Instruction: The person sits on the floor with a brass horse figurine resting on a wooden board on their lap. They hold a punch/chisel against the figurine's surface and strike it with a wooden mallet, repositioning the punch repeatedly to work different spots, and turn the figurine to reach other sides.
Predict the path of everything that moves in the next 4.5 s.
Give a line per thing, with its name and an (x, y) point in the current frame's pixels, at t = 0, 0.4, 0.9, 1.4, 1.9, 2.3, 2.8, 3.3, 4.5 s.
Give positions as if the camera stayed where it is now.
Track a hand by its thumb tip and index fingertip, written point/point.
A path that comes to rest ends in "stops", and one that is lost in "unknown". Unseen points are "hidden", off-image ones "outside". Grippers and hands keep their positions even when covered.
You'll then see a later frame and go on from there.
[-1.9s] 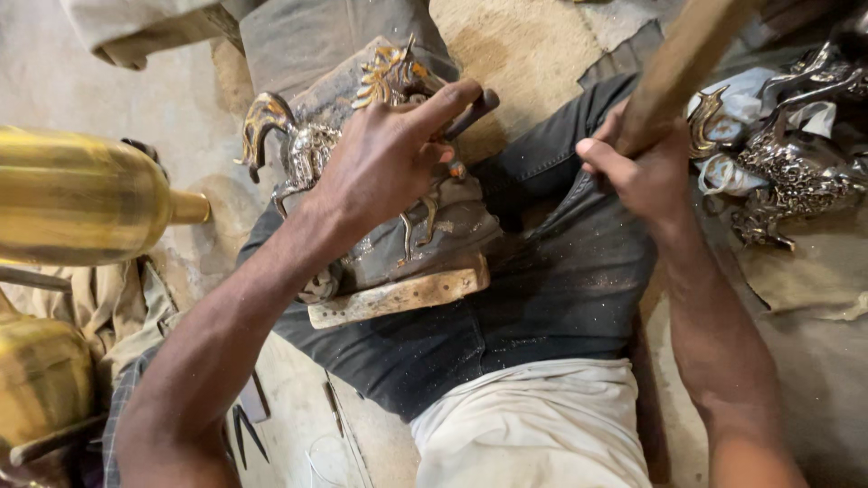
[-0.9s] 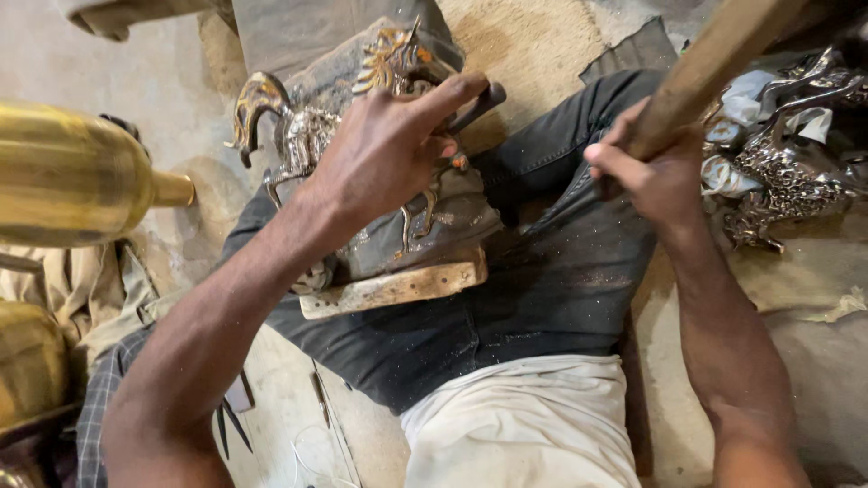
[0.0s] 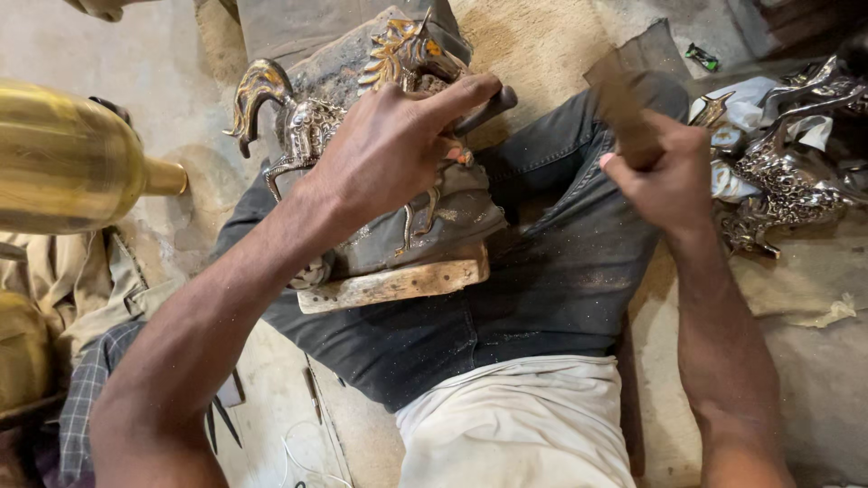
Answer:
wooden mallet stick: (623, 111) (695, 90) (708, 91) (729, 87) (743, 91) (606, 131) (600, 133) (602, 133) (767, 91)
dark metal punch: (480, 117) (482, 115) (482, 120) (485, 125) (485, 129) (487, 133) (486, 135) (488, 139) (490, 145)
left hand: (446, 137)/(494, 73) (454, 145)/(493, 74) (456, 146)/(495, 80) (452, 145)/(503, 84) (451, 143)/(506, 89) (455, 149)/(505, 97) (451, 158)/(504, 101) (457, 160)/(506, 102) (468, 171)/(521, 111)
right hand: (598, 153)/(614, 147) (601, 152)/(614, 155) (602, 153)/(617, 163) (598, 158)/(617, 153) (609, 163)/(627, 159) (608, 174)/(620, 174) (604, 178)/(619, 177) (607, 175)/(622, 174) (624, 164)/(641, 164)

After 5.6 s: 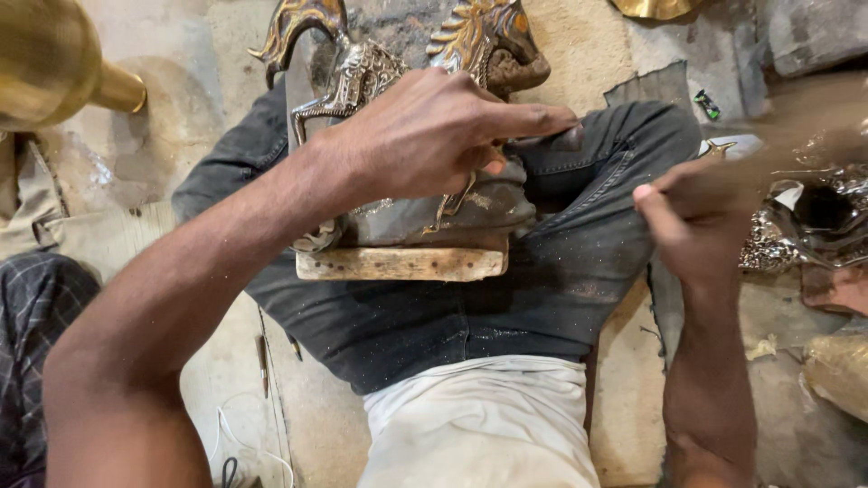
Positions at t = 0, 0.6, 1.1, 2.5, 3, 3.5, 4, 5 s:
wooden mallet stick: (766, 152) (640, 167) (730, 146) (714, 3) outside (540, 7) (486, 71) (507, 95)
dark metal punch: (536, 138) (525, 141) (534, 133) (464, 130) (447, 136) (434, 158) (427, 180) hidden
left hand: (495, 162)/(568, 113) (491, 161)/(569, 112) (486, 158)/(549, 102) (438, 162)/(457, 96) (440, 165)/(436, 98) (441, 180)/(427, 131) (434, 194)/(419, 151) (442, 196)/(435, 170)
right hand: (648, 184)/(666, 194) (662, 185)/(678, 184) (655, 178)/(680, 174) (720, 45)/(690, 21) (710, 43)/outside (648, 8)/outside (639, 13)/outside (653, 13)/outside

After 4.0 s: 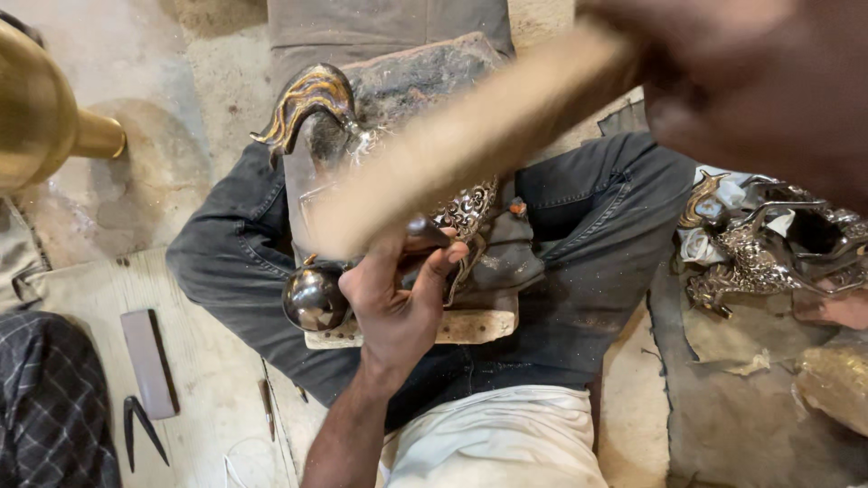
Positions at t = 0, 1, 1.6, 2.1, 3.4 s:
wooden mallet stick: (488, 129) (510, 152) (497, 149) (522, 165) (628, 135)
dark metal punch: (431, 235) hidden hidden hidden (222, 240)
left hand: (439, 246)/(423, 207) (446, 247)/(439, 223) (446, 253)/(432, 209) (454, 250)/(449, 223) (262, 248)/(219, 215)
right hand: (642, 76)/(597, 38) (656, 76)/(610, 37) (647, 81)/(621, 33) (684, 105)/(633, 48) (595, 153)/(599, 115)

